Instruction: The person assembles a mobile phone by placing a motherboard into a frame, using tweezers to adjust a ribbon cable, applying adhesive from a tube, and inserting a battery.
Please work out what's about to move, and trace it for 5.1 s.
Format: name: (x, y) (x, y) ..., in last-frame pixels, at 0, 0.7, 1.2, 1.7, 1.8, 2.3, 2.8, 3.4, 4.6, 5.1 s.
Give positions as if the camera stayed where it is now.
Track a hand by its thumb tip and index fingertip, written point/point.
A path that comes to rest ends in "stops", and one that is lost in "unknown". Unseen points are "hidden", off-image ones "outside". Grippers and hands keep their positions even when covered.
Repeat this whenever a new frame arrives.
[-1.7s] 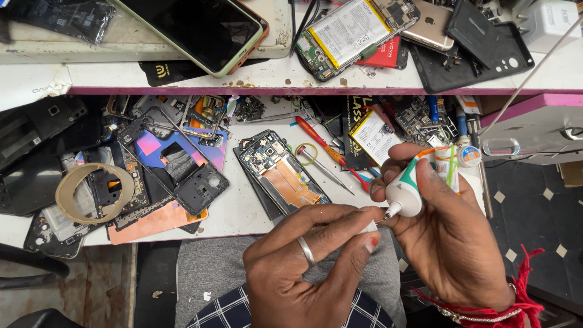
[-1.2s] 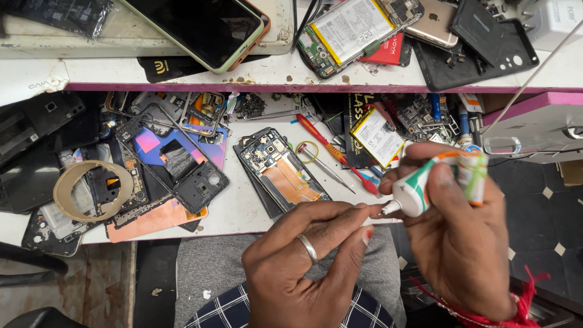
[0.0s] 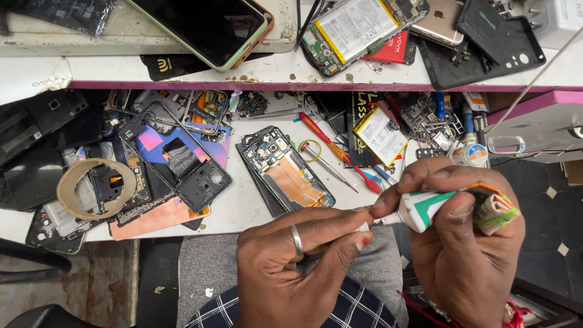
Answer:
white and green adhesive tube: (446, 208) (428, 213) (391, 209) (384, 201) (385, 201) (375, 205) (378, 196) (382, 189) (450, 122) (427, 145)
small white tube cap: (363, 228) (372, 229) (353, 219) (338, 211) (328, 216) (333, 217) (336, 204) (343, 193) (419, 105) hidden
left hand: (361, 237)/(361, 214) (367, 236)/(370, 217) (349, 228)/(351, 216) (337, 212)/(340, 217) (338, 222)/(335, 214) (330, 225)/(332, 222) (334, 257)/(288, 186) (277, 133)/(228, 50) (205, 76)/(240, 28) (248, 81)/(284, 52)
right hand: (460, 197)/(435, 185) (442, 208)/(416, 199) (382, 206)/(381, 188) (371, 202)/(372, 182) (371, 198)/(370, 181) (364, 201)/(359, 187) (375, 183)/(363, 175) (382, 175)/(368, 168) (451, 129)/(460, 106) (431, 153)/(442, 130)

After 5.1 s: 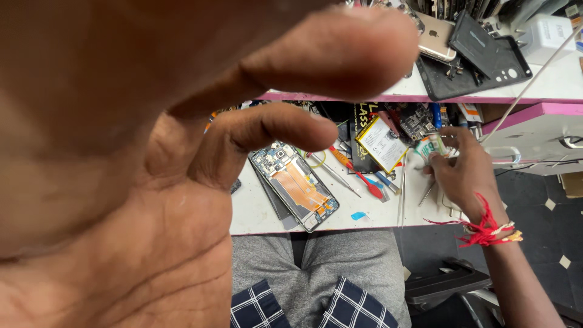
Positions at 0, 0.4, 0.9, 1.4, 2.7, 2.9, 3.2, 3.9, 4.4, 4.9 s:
open green phone frame: (293, 185) (293, 185) (293, 185) (293, 185) (288, 162) (234, 175) (167, 192) (171, 190) (181, 171) (209, 175)
left hand: (284, 79)/(308, 55) (250, 62)/(305, 55) (254, 194)/(261, 188) (259, 204)/(275, 214) (271, 197)/(287, 174) (236, 175)/(276, 157) (209, 150)/(276, 140) (254, 182)/(264, 149) (209, 150)/(234, 143) (232, 160)/(259, 153)
right hand: (435, 155)/(445, 132) (430, 144)/(448, 127) (406, 154)/(407, 150) (328, 199)/(334, 177) (341, 181)/(329, 180) (331, 190)/(323, 179) (320, 210)/(315, 196) (329, 170)/(328, 168) (340, 152)/(338, 148) (393, 129)/(391, 137)

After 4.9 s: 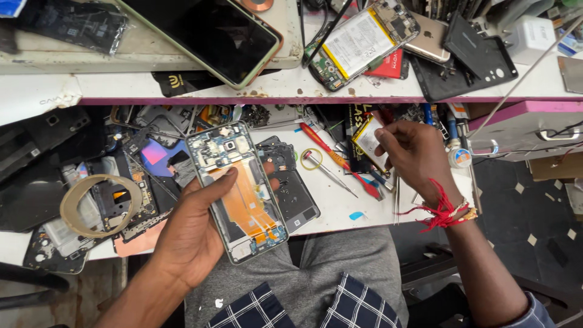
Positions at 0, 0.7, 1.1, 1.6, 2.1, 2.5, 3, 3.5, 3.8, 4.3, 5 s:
open green phone frame: (237, 192) (238, 197) (240, 194) (242, 191) (237, 196) (242, 200) (247, 203) (246, 205) (259, 209) (258, 205) (270, 211)
yellow-edged phone battery: (373, 138) (375, 142) (386, 131) (397, 132) (335, 196) (316, 196) (329, 212) (298, 213) (292, 207) (279, 204) (280, 215)
left hand: (230, 169)/(255, 160) (216, 159)/(252, 164) (220, 158)/(256, 162) (230, 167)/(258, 160) (265, 189)/(260, 168) (225, 171)/(263, 171) (230, 177)/(261, 171) (221, 181)/(257, 171) (242, 193)/(264, 174) (269, 218)/(271, 179) (269, 224)/(278, 187)
right hand: (381, 132)/(378, 140) (369, 163)/(382, 125) (386, 147)/(390, 133) (419, 116)/(419, 123) (330, 196)/(314, 186) (312, 198)/(299, 184) (338, 184)/(308, 189) (298, 224)/(291, 207) (296, 214)/(298, 188) (279, 231)/(280, 196) (264, 262)/(275, 194)

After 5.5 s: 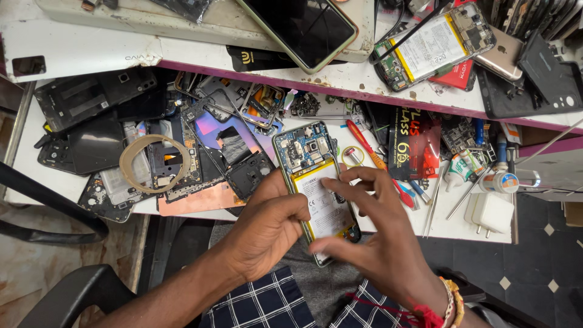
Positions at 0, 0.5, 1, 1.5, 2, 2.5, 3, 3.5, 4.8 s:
open green phone frame: (316, 193) (317, 190) (321, 190) (342, 177) (335, 183) (340, 178) (337, 201) (344, 208) (348, 211)
yellow-edged phone battery: (323, 201) (322, 202) (325, 201) (338, 189) (336, 190) (341, 191) (337, 217) (343, 224) (348, 224)
left hand: (306, 210)/(322, 171) (309, 208)/(325, 164) (312, 204)/(320, 166) (311, 193)/(306, 193) (317, 204)/(307, 205) (321, 191)/(310, 180) (334, 204)/(331, 187) (342, 216)/(329, 205) (342, 219)/(334, 200)
right hand: (318, 243)/(332, 179) (321, 236)/(327, 184) (326, 230)/(331, 187) (337, 212)/(349, 184) (334, 215)/(342, 180) (334, 212)/(341, 174) (359, 201)/(354, 182) (368, 199)/(355, 183) (373, 197)/(355, 174)

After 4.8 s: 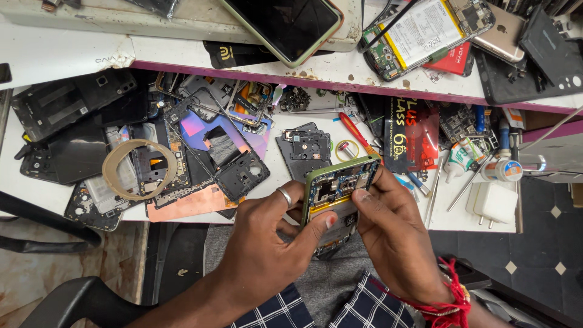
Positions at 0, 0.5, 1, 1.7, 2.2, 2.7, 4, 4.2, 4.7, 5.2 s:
open green phone frame: (337, 208) (328, 208) (327, 203) (312, 189) (309, 189) (306, 186) (263, 164) stops
yellow-edged phone battery: (337, 221) (328, 224) (326, 219) (313, 203) (309, 200) (307, 195) (264, 171) stops
silver screwdriver: hidden hidden hidden hidden hidden hidden (383, 153) (374, 155) (365, 157) (362, 157)
left hand: (330, 216)/(322, 197) (321, 203)/(323, 193) (319, 201)/(322, 192) (302, 179)/(305, 175) (306, 191)/(302, 175) (303, 186)/(298, 170) (258, 146)/(261, 137) (262, 149)/(264, 139) (262, 150)/(263, 139) (258, 148)/(258, 139)
right hand: (362, 191)/(345, 168) (337, 201)/(334, 175) (334, 199)/(333, 177) (332, 199)/(330, 160) (336, 201)/(329, 161) (319, 219)/(327, 151) (386, 148)/(389, 140) (379, 154)/(386, 144) (371, 162)/(381, 153) (359, 167)/(365, 155)

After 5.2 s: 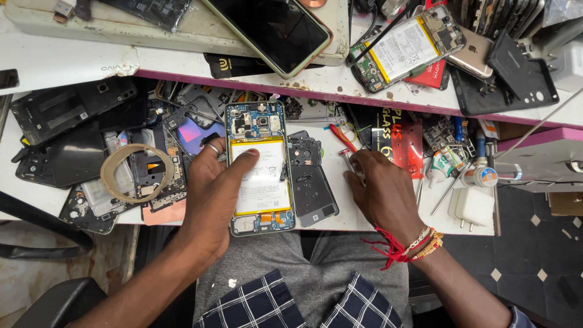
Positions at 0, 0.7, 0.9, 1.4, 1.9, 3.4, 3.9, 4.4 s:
open green phone frame: (260, 168) (264, 167) (265, 165) (248, 156) (255, 162) (306, 213) (307, 215) (302, 210)
yellow-edged phone battery: (261, 176) (266, 178) (267, 176) (251, 166) (257, 173) (304, 226) (305, 227) (301, 222)
black motherboard cover: (305, 151) (305, 151) (305, 151) (308, 156) (331, 143) (317, 173) (317, 174) (354, 144)
silver screwdriver: (351, 164) hidden hidden hidden (359, 189) stops
left hand: (254, 154)/(254, 145) (259, 156)/(258, 146) (260, 154)/(258, 144) (242, 145)/(239, 133) (264, 154)/(251, 139) (315, 213)/(295, 175) (315, 214)/(291, 174) (311, 209)/(296, 179)
right hand: (348, 173)/(354, 161) (319, 162)/(328, 141) (319, 161)/(324, 139) (328, 161)/(333, 155) (350, 149)/(351, 142) (347, 173)/(347, 167) (346, 173)/(347, 165) (382, 152)/(375, 151)

